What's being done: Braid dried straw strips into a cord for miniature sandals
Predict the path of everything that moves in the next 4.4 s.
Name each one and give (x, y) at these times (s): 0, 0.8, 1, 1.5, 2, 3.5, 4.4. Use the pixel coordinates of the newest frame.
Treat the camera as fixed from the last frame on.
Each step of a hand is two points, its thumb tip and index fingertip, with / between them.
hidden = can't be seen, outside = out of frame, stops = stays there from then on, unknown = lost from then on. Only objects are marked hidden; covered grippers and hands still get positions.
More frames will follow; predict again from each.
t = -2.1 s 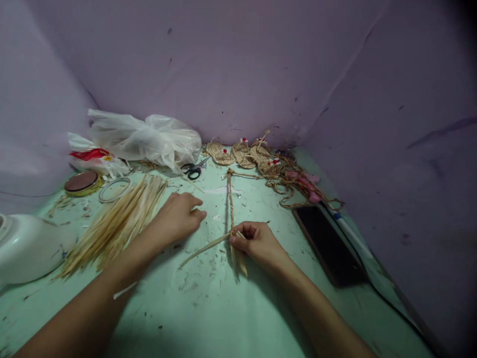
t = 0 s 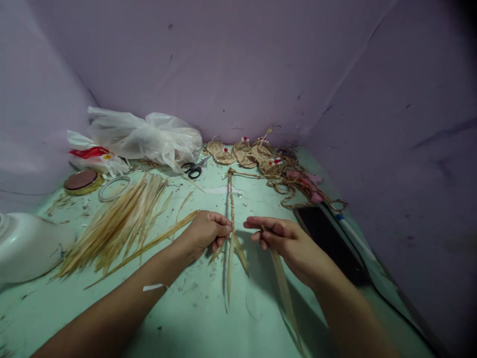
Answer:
pale straw strip: (285, 293) (270, 276) (266, 272) (259, 264) (271, 244) (261, 304) (261, 304)
long golden straw strip: (143, 250) (143, 250) (143, 250) (143, 250) (143, 250) (143, 250) (174, 264)
left hand: (233, 231)/(231, 231) (234, 228)/(232, 227) (233, 228)/(232, 227) (235, 230)/(236, 228) (238, 233)/(236, 233) (231, 243)/(229, 252) (213, 230)/(213, 235)
right hand: (256, 234)/(247, 219) (238, 253)/(231, 249) (242, 251)/(235, 251) (235, 231)/(240, 231) (239, 229)/(241, 237) (235, 233)/(233, 239) (234, 231)/(233, 238)

